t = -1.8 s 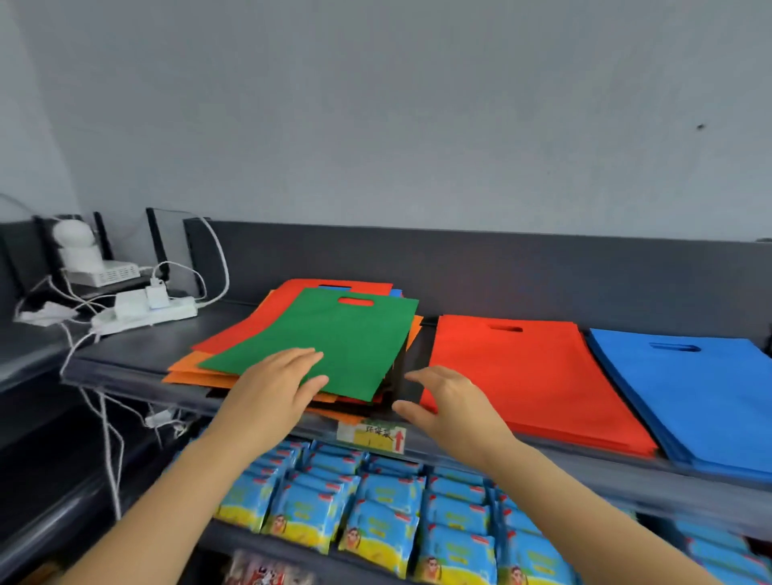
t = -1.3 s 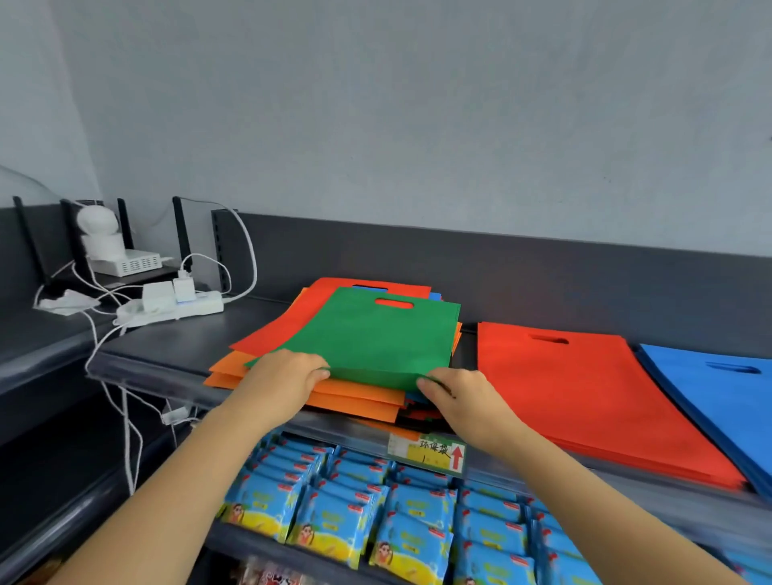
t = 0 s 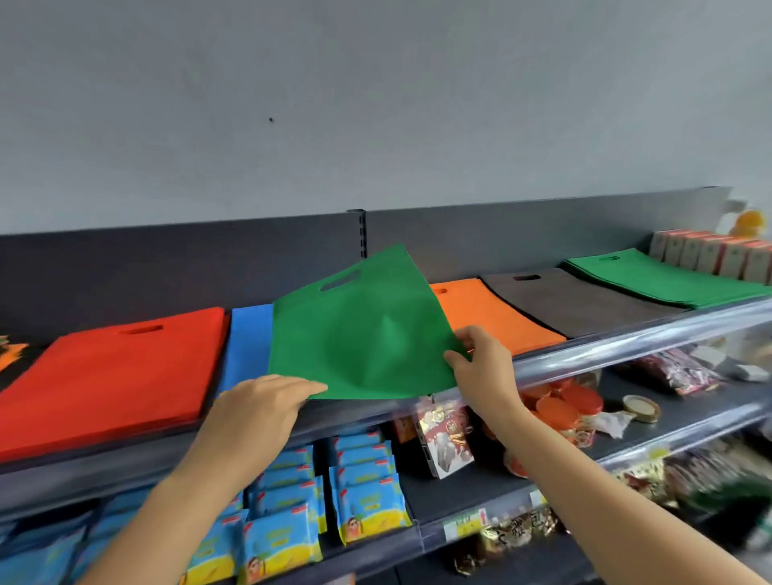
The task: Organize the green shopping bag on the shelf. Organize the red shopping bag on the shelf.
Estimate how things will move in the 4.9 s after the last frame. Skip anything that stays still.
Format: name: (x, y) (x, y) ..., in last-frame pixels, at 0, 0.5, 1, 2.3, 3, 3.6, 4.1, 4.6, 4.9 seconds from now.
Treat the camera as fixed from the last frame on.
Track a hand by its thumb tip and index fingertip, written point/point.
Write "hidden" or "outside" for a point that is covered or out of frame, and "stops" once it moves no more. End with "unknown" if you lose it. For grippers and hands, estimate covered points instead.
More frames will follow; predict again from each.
green shopping bag: (362, 335) (511, 311) (590, 282) (630, 275) stops
left hand: (289, 415)/(323, 399) (486, 311)/(512, 310) (587, 284)/(602, 287) (682, 290)/(665, 282) (320, 427)/(266, 408) outside outside outside outside
right hand: (452, 350)/(450, 339) (599, 312)/(593, 300) (684, 279)/(684, 269) (662, 277)/(653, 273) (382, 361)/(365, 344) outside outside outside (45, 339)/(1, 341)

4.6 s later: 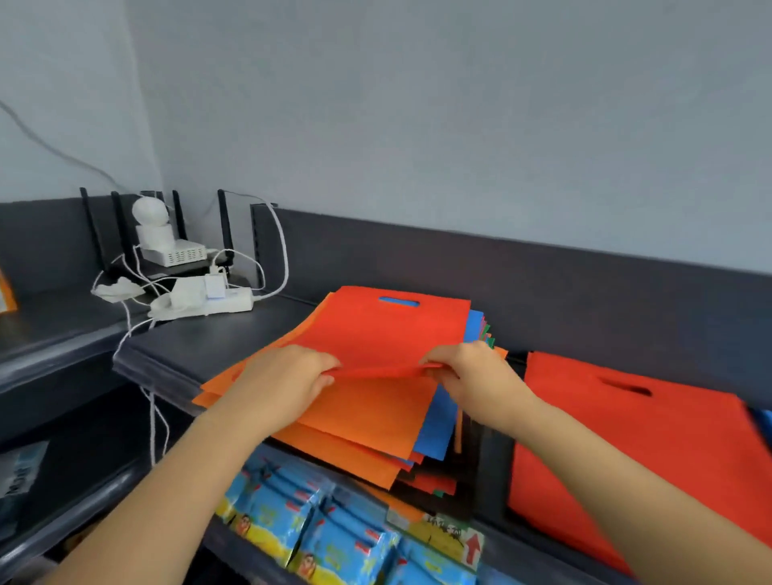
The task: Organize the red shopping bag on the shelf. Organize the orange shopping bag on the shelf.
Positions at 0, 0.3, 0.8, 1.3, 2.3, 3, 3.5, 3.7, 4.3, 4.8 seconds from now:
red shopping bag: (386, 334) (493, 351) (651, 458) (662, 462) stops
orange shopping bag: (356, 408) (356, 408) (356, 408) (356, 408) (339, 352) (364, 370) outside outside outside outside
left hand: (339, 367)/(347, 350) (468, 380)/(482, 373) (693, 554)/(650, 513) (676, 566)/(645, 505) (293, 382)/(295, 388) (300, 413)/(318, 405) outside outside unknown
right hand: (437, 368)/(414, 368) (627, 401)/(578, 382) outside (687, 544)/(657, 507) (381, 407)/(413, 432) (477, 369)/(473, 381) outside unknown

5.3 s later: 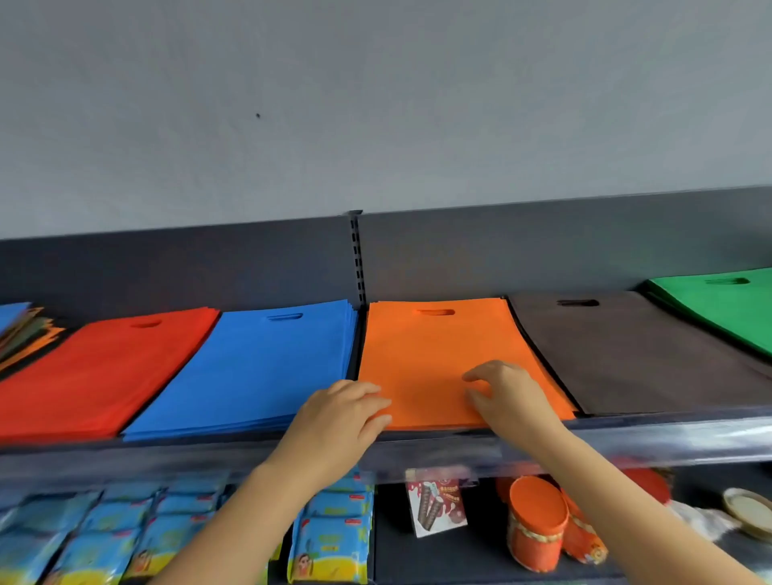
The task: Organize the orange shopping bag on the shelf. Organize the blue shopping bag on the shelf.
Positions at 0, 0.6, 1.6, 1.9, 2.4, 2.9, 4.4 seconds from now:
blue shopping bag: (10, 316) (10, 316) (10, 316) (10, 316) outside outside (252, 352)
left hand: (394, 409)/(396, 390) (64, 485)/(119, 444) outside outside outside outside (140, 394)/(174, 377)
right hand: (467, 385)/(462, 368) (202, 386)/(208, 353) outside outside outside outside (290, 371)/(295, 340)

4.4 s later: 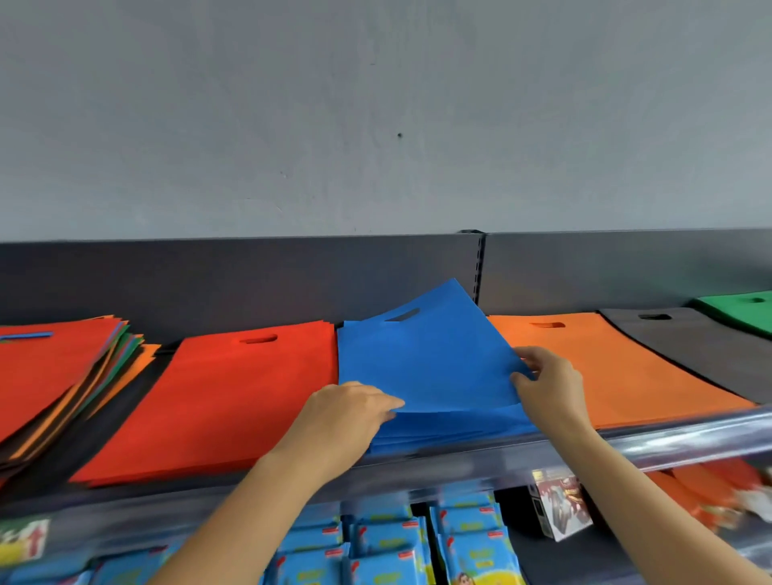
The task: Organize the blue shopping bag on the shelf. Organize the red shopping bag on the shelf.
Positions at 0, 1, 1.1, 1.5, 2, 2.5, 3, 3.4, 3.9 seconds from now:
blue shopping bag: (428, 362) (317, 354) stops
red shopping bag: (42, 368) (42, 368) (42, 368) (42, 368) outside outside (74, 377) (196, 398) (101, 404)
left hand: (394, 402)/(410, 384) (256, 420)/(267, 383) (145, 421)/(167, 392) outside outside outside (54, 427)/(97, 400) (185, 452)/(203, 432) outside
right hand: (526, 375)/(513, 346) (320, 388)/(317, 370) (252, 399)/(250, 380) outside outside outside (208, 330)/(208, 355) (318, 420)/(303, 411) (64, 414)/(88, 391)

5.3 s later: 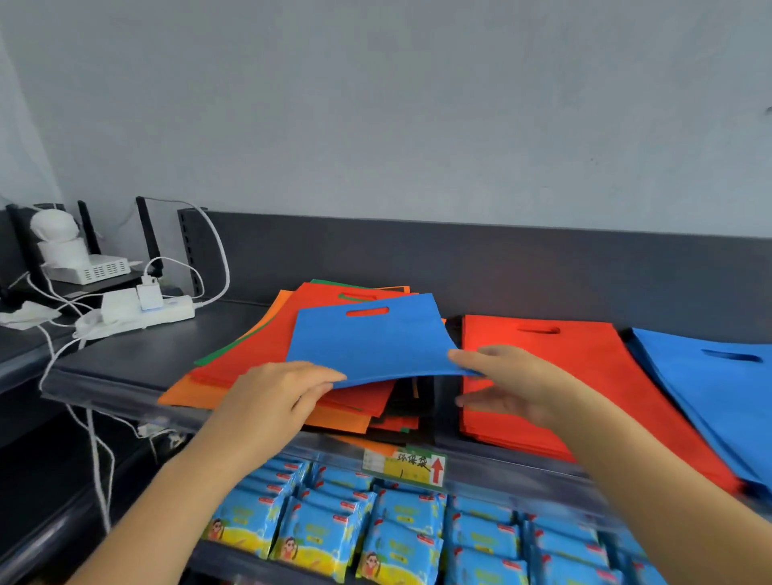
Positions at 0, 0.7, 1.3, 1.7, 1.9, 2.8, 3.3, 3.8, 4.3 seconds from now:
blue shopping bag: (372, 344) (668, 366) outside outside stops
red shopping bag: (271, 344) (271, 344) (271, 344) (271, 344) (271, 344) (328, 334) (386, 316) (583, 379) (589, 393)
left hand: (332, 381)/(345, 375) (609, 459)/(650, 451) outside outside (666, 437)/(663, 437) (310, 381)/(299, 369) (355, 342)/(364, 332) (558, 421)/(548, 419) (499, 381)/(494, 365)
right hand: (444, 354)/(455, 362) outside outside outside (694, 414)/(678, 386) (370, 369)/(372, 373) (458, 323)/(444, 318) (675, 437)/(667, 409) (564, 387)/(556, 373)

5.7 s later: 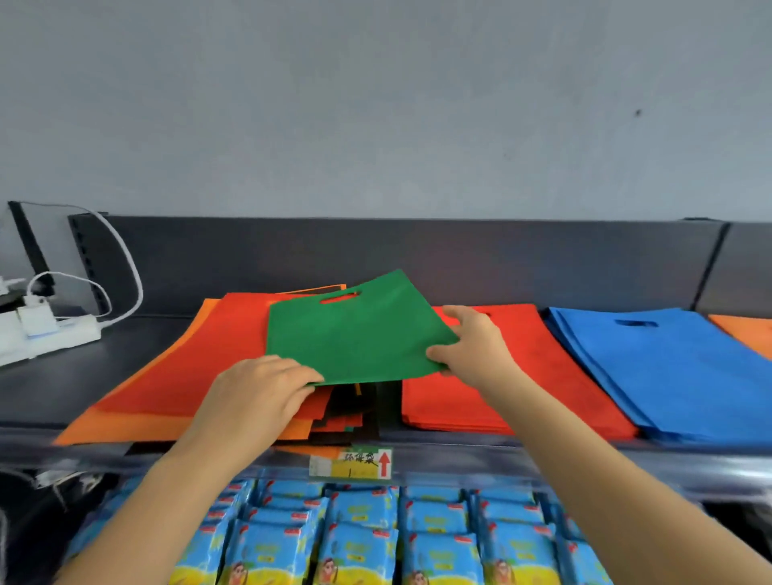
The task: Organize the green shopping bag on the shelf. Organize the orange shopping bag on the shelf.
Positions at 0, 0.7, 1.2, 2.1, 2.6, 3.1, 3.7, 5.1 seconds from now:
green shopping bag: (359, 338) outside outside outside outside outside hidden hidden
red shopping bag: (211, 356) (211, 356) (211, 356) (211, 356) (211, 356) (211, 356) (211, 356) (283, 336)
left hand: (312, 386)/(318, 387) outside outside outside outside outside outside (203, 396)/(200, 354)
right hand: (428, 356)/(440, 310) outside outside outside outside outside outside (295, 368)/(320, 382)

